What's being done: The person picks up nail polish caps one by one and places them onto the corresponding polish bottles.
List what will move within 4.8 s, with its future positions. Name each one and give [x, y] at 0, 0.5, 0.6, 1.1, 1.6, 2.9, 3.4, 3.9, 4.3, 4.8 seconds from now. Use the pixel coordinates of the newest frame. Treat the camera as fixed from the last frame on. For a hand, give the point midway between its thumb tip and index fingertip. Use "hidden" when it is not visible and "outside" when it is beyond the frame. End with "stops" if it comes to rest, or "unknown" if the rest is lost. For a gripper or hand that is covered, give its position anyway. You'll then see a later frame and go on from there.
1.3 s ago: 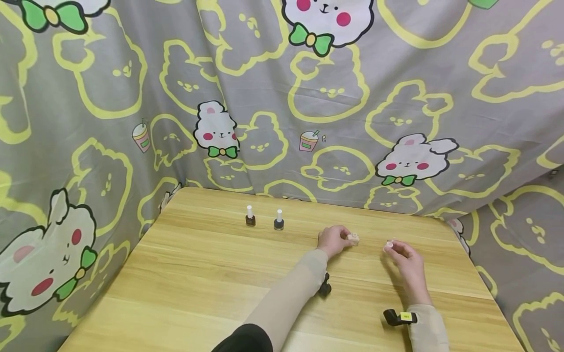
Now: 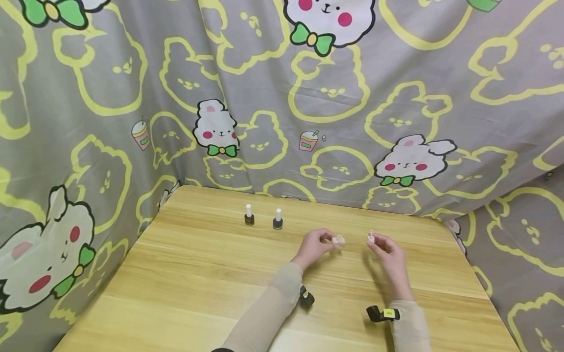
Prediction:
pale beige nail polish bottle: [338, 242] [329, 241] [328, 241] [327, 243] [326, 244] [328, 248] stops
white nail polish brush cap: [371, 239] [370, 240] [369, 239] [364, 241] [360, 245] [351, 248] [346, 250] [343, 252] [342, 249] [341, 247]
left hand: [340, 244] [330, 245] [329, 245] [328, 246] [327, 247] [331, 250] [334, 254] [336, 256] [335, 254] [333, 251]
right hand: [372, 240] [370, 240] [369, 240] [365, 242] [359, 244] [348, 249] [344, 253] [342, 254] [345, 246] [346, 248]

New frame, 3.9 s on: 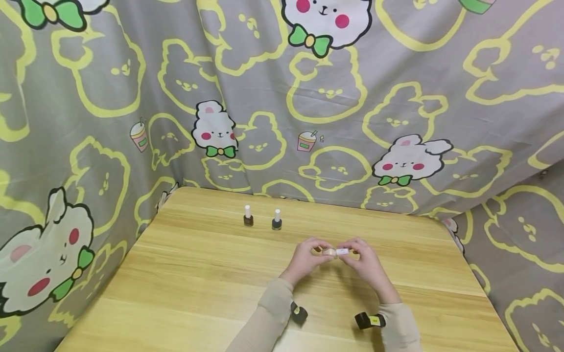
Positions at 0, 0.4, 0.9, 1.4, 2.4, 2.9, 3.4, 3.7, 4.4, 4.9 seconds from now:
right hand: [341, 254] [344, 245] stops

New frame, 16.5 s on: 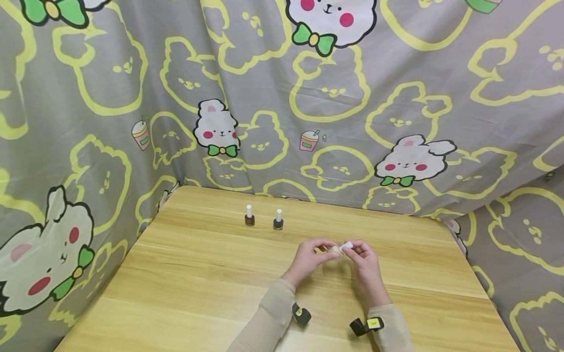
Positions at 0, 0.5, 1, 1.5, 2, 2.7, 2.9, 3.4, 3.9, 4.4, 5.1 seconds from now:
pale beige nail polish bottle: [335, 251] [336, 251] [334, 251] [336, 251] [333, 250] [331, 247] [327, 243] [322, 232] [321, 229] [317, 227] [316, 228]
white nail polish brush cap: [346, 246] [347, 245] [346, 245] [347, 246] [345, 245] [341, 242] [337, 238] [331, 227] [328, 224] [323, 221] [321, 223]
left hand: [340, 252] [340, 251] [339, 252] [340, 252] [339, 251] [336, 247] [331, 242] [325, 233] [322, 229] [318, 229] [316, 229]
right hand: [347, 248] [346, 243] [347, 247] [345, 245] [345, 244] [349, 241] [355, 239] [363, 240] [366, 241] [376, 244] [386, 245]

